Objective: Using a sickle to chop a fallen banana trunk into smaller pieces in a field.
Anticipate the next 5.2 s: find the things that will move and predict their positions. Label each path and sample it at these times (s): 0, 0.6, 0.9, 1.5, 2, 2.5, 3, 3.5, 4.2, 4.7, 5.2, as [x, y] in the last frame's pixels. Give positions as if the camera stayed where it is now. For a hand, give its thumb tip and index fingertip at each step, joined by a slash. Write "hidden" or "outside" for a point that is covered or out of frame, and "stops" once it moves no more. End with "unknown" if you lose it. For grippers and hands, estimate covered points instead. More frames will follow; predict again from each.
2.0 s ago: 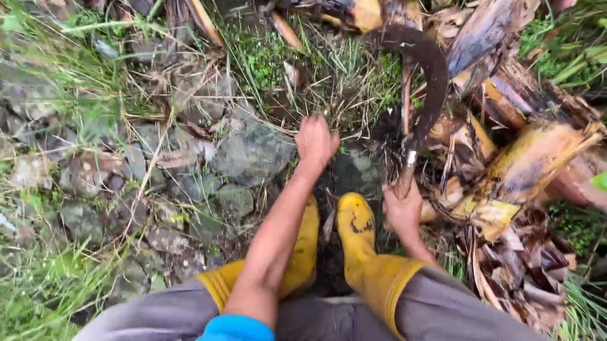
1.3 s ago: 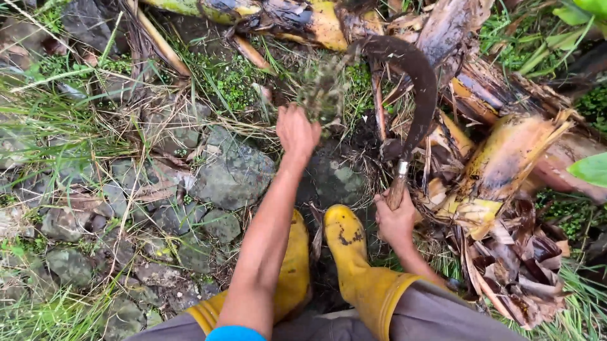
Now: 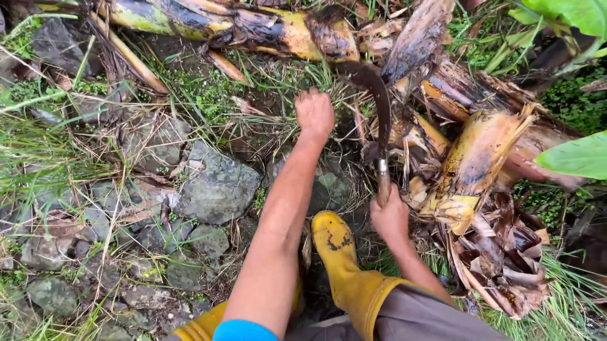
curved sickle with wooden handle: [383, 133] [401, 162] [413, 147] [418, 177] [594, 198] [605, 222] [569, 175] [471, 129] [324, 76] [338, 83] [355, 108]
long yellow-green banana trunk: [228, 25] [228, 25] [228, 25] [228, 25] [228, 25] [228, 25] [228, 25] [228, 25] [228, 25] [228, 25] [194, 22]
clump of grass and weeds: [311, 93] [308, 121] [324, 156] [337, 138] [432, 149] [472, 138] [452, 167] [408, 147] stops
left hand: [324, 108]/[320, 105] [312, 144]/[316, 144] [329, 178]/[331, 174] [346, 167]/[329, 157] [487, 210]/[444, 182] [483, 202]/[467, 188] [426, 226]/[440, 216] [323, 156]/[328, 164] [223, 87]/[226, 85] [203, 64]/[199, 48] [202, 38]/outside
right hand: [372, 205]/[383, 194] [382, 235]/[389, 227] [383, 227]/[389, 228] [392, 253]/[398, 249] [450, 256]/[461, 252] [454, 254]/[469, 255] [424, 247]/[436, 245] [399, 230]/[413, 222] [328, 161]/[340, 147] [331, 167]/[340, 160] [345, 183]/[355, 188]

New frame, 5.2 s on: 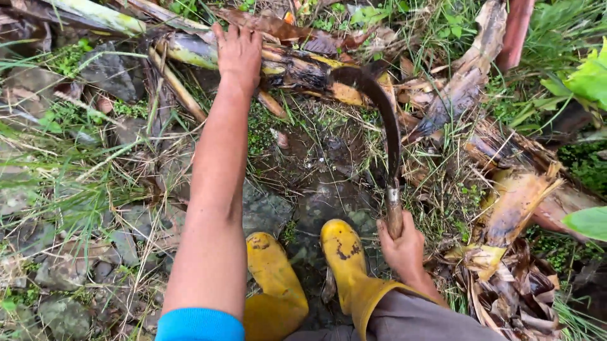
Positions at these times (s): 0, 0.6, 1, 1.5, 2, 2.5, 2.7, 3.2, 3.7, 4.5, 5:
curved sickle with wooden handle: [394, 152] [399, 141] [416, 141] [391, 159] [379, 166] [405, 138] [419, 142] [371, 122] [394, 88] [381, 165] [476, 160]
long yellow-green banana trunk: [242, 55] [238, 61] [225, 78] [223, 75] [222, 85] [230, 64] [246, 83] [249, 126] [244, 76] [246, 85] [250, 92]
left hand: [247, 70]/[256, 32] [275, 105]/[265, 84] [271, 140]/[266, 130] [211, 65]/[208, 83] [187, 54]/[193, 54] [157, 44]/[174, 35] [188, 65]/[193, 57] [218, 117]/[219, 108] [210, 59]/[211, 60] [219, 71]/[212, 64] [223, 72]/[205, 97]
right hand: [380, 222]/[389, 228] [377, 218]/[385, 216] [385, 218]/[392, 214] [377, 229]/[384, 225] [368, 227]/[377, 223] [374, 216]/[386, 215] [379, 215]/[392, 217] [358, 187]/[373, 185] [377, 157]/[392, 138] [368, 228]/[374, 224] [413, 219]/[413, 227]

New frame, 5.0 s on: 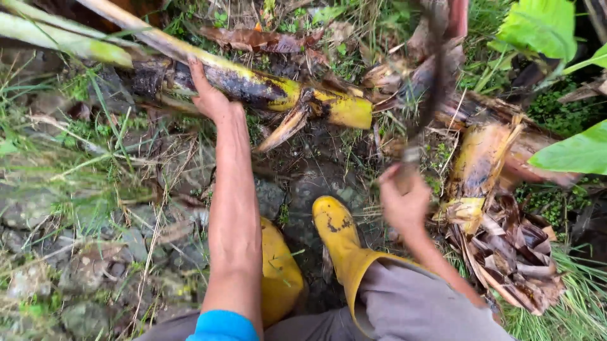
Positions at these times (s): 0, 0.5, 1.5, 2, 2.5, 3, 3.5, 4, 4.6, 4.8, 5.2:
curved sickle with wooden handle: [429, 104] [354, 149] [338, 159] [329, 157] [360, 140] [348, 149] [364, 140] [369, 126] [394, 119] [531, 127] [348, 130]
long yellow-green banana trunk: [228, 81] [229, 76] [231, 106] [229, 106] [219, 96] [222, 99] [229, 87] [239, 76] [236, 76] stops
left hand: [194, 54]/[188, 88] [193, 55]/[202, 58] [213, 70]/[193, 100] [206, 76]/[184, 114] [181, 83]/[181, 82] [222, 71]/[215, 107] [228, 73]/[232, 74] [239, 64]/[243, 74] [236, 62]/[237, 66] [237, 65]/[236, 69] [240, 70]/[234, 80]
right hand: [386, 170]/[386, 177] [359, 207]/[361, 207] [355, 220]/[357, 210] [355, 221]/[358, 212] [359, 212]/[361, 207] [356, 210]/[357, 205] [362, 211]/[367, 206] [365, 198]/[366, 192] [373, 196]/[377, 190] [405, 169]/[402, 166] [361, 197]/[365, 188]

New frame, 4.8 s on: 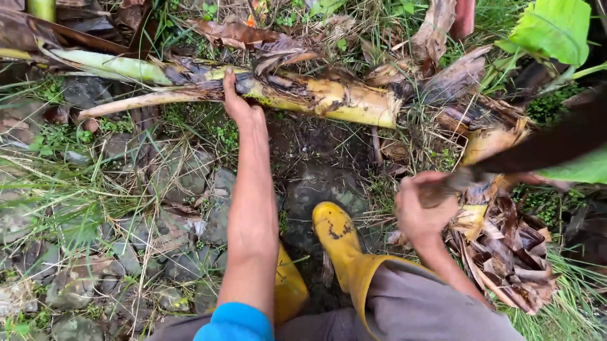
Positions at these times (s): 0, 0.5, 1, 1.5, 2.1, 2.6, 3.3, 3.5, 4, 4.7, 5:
curved sickle with wooden handle: [541, 152] [349, 142] [345, 142] [359, 131] [334, 149] [346, 147] [375, 142] [367, 141] [372, 140] [364, 143] [365, 128]
long yellow-green banana trunk: [228, 83] [228, 87] [236, 90] [247, 80] [243, 95] [241, 101] [241, 81] [246, 87] [243, 87] [238, 74] [235, 69]
left hand: [232, 74]/[231, 76] [234, 78]/[227, 87] [249, 71]/[248, 84] [249, 78]/[247, 73] [265, 77]/[244, 108] [265, 84]/[248, 101] [240, 72]/[238, 68] [254, 80]/[246, 84] [257, 81]/[245, 87] [244, 74]/[243, 70] [252, 70]/[249, 62]
right hand: [408, 187]/[406, 184] [362, 212]/[365, 201] [369, 222]/[371, 209] [396, 214]/[395, 200] [357, 219]/[366, 212] [401, 222]/[398, 194] [378, 214]/[384, 212] [367, 218]/[375, 212] [370, 212]/[374, 202] [365, 221]/[367, 218] [365, 189]/[364, 200]

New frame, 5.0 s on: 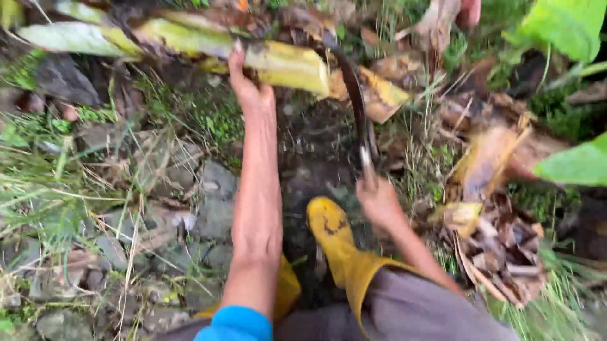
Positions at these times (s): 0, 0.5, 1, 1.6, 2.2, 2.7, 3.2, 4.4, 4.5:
curved sickle with wooden handle: [360, 118] [360, 148] [354, 139] [395, 113] [407, 117] [413, 121] [450, 120] [391, 93] [374, 100]
long yellow-green banana trunk: [223, 52] [228, 55] [213, 55] [205, 80] [208, 89] stops
short yellow banana trunk piece: hidden hidden hidden [357, 110] [362, 113] [367, 118] [376, 119] [360, 134] [360, 134]
left hand: [240, 54]/[237, 45] [247, 50]/[245, 47] [239, 49]/[237, 47] [257, 84]/[245, 100] [338, 103]/[331, 77] [323, 121]/[354, 89] [353, 144]/[353, 103] [313, 108]/[315, 112] [290, 102]/[293, 106]
right hand: [359, 183]/[358, 194] [367, 199]/[366, 199] [363, 199]/[364, 190] [370, 189]/[370, 191] [373, 193]/[375, 188] [375, 194]/[380, 188] [388, 191]/[394, 186] [372, 170]/[374, 161] [367, 176]/[368, 168]

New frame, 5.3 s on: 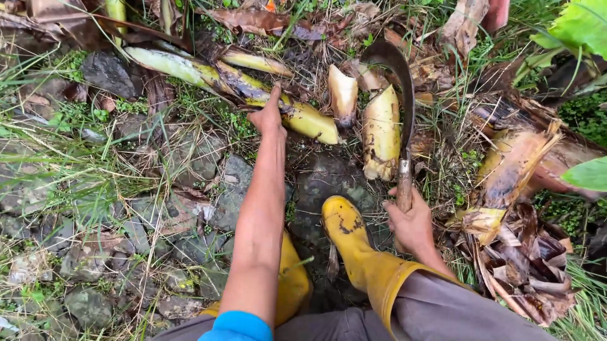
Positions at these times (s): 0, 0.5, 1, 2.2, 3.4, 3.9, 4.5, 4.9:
curved sickle with wooden handle: [408, 123] [446, 107] [434, 112] [416, 131] [360, 143] [349, 141] [374, 138] [377, 154]
long yellow-green banana trunk: [237, 85] [263, 83] [268, 61] [274, 64] [271, 81] [272, 88] [283, 80] [264, 96]
left hand: [279, 86]/[253, 112] [321, 74]/[296, 99] [232, 70]/[223, 96] [215, 55]/[209, 48] [226, 40]/[223, 54] [228, 46]/[215, 74] [244, 57]/[240, 53] [223, 70]/[224, 56]
right hand: [389, 205]/[391, 195] [397, 194]/[400, 185] [392, 200]/[396, 189] [387, 207]/[390, 200] [369, 196]/[367, 181] [362, 210]/[368, 189] [403, 220]/[405, 215] [415, 237]/[412, 234]

